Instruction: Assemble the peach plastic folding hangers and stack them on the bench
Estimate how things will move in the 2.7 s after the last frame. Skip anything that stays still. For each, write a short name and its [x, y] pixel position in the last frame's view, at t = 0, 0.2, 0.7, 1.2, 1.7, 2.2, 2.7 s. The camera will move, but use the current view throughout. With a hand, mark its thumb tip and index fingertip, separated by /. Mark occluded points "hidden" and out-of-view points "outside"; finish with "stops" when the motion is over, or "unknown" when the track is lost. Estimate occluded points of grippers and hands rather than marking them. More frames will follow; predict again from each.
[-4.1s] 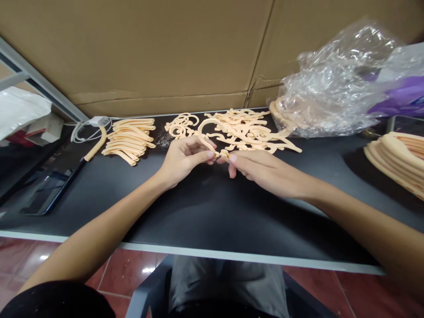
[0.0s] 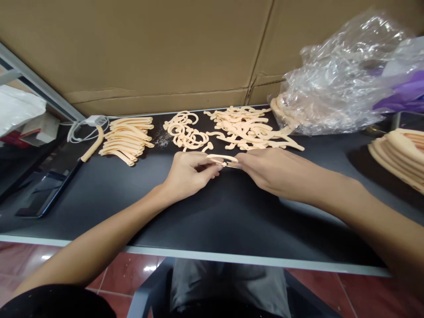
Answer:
peach plastic hanger hook with connector: [223, 160] [224, 162] [224, 163] [225, 166] [227, 165] [234, 171] [234, 166]
left hand: [221, 166]/[223, 169] [220, 166]/[224, 168] [220, 169]/[224, 174] [225, 175]/[227, 177] [224, 174]/[228, 178] [228, 179]/[237, 183] [227, 173]/[228, 178]
right hand: [243, 166]/[248, 174] [241, 168]/[247, 176] [242, 171]/[249, 180] [242, 171]/[247, 181] [241, 172]/[247, 182] [246, 176]/[242, 182] [252, 173]/[252, 181]

